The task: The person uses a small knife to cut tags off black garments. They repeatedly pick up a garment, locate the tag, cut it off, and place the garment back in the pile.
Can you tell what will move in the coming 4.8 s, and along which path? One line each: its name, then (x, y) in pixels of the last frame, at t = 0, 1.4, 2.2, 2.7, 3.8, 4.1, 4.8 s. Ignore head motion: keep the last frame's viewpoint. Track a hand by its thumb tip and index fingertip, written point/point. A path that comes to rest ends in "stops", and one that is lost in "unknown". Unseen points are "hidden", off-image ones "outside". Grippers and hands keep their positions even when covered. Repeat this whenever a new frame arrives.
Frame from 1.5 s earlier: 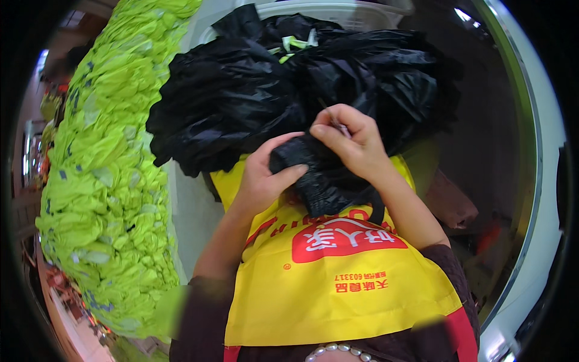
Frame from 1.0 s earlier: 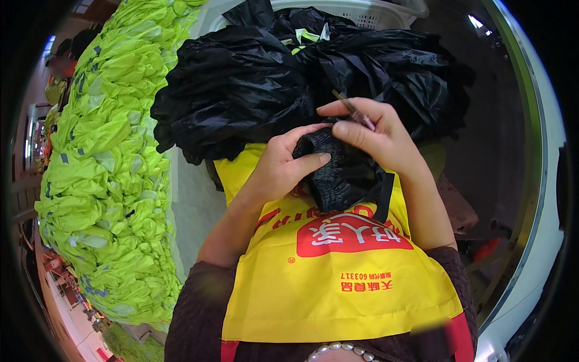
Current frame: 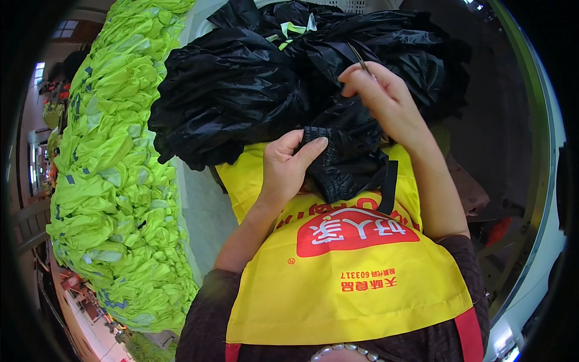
small thread snips: (364, 65) (359, 109) (453, 65) (456, 36) (385, 76) (409, 97) (386, 201)
black elastic-waist pants: (346, 154) (349, 155) (313, 85) (321, 83) (334, 106) (336, 95) (298, 91)
left hand: (323, 144)/(324, 143) (336, 158)/(337, 153) (150, 181)/(154, 182) (168, 171)/(155, 165) (314, 121)/(316, 92) (284, 127)/(277, 100) (268, 133)/(265, 118)
right hand: (351, 82)/(344, 84) (358, 125)/(355, 122) (443, 65)/(438, 67) (438, 28)/(443, 34) (369, 85)/(374, 78) (380, 97)/(394, 109) (343, 180)/(337, 173)

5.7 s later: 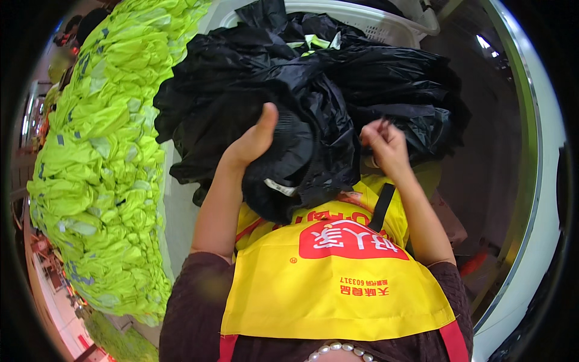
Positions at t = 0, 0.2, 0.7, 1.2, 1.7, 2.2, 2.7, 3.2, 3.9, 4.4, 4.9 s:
small thread snips: (383, 125) (343, 148) (382, 112) (385, 112) (391, 96) (359, 115) (386, 112) (395, 131) (379, 150) (369, 153) (368, 143)
black elastic-waist pants: (294, 140) (294, 151) (320, 152) (328, 143) (332, 139) (323, 136) (320, 124) (323, 122) (322, 124) stops
left hand: (268, 102)/(297, 124) (312, 139)/(346, 146) (319, 194)/(323, 183) (341, 179)/(341, 183) (342, 195)/(342, 192) (339, 166)/(342, 152) (362, 163)/(360, 156) (360, 158)/(337, 159) (353, 161)/(350, 156) (352, 170)/(357, 159) (354, 176)/(353, 172)
right hand: (365, 130)/(362, 132) (322, 163)/(308, 128) (359, 128)/(364, 125) (358, 133)/(362, 125) (356, 116)/(360, 114) (339, 122)/(338, 129) (372, 118)/(346, 120) (358, 134)/(354, 132) (386, 160)/(379, 153) (381, 162)/(373, 163) (380, 151)/(372, 160)

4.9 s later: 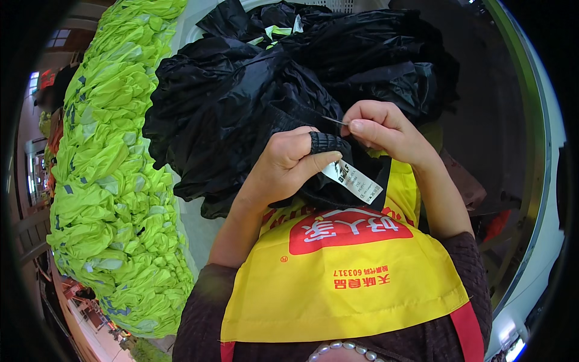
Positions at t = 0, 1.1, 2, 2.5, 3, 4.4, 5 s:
small thread snips: (338, 122) (344, 117) (354, 136) (367, 114) (342, 139) (366, 88) hidden
black elastic-waist pants: (289, 116) (292, 116) (281, 119) (289, 116) (293, 115) (286, 119) (315, 94)
left hand: (332, 160)/(330, 156) (328, 162)/(327, 156) (322, 159)/(320, 152) (327, 155)/(327, 151) (331, 158)/(332, 153) (329, 176)/(328, 170) (227, 127)/(224, 115)
right hand: (352, 128)/(348, 138) (320, 135)/(330, 133) (329, 140)/(346, 133) (379, 120)/(371, 128) (354, 140)/(354, 148) (347, 107)/(339, 103) (416, 34)/(414, 17)

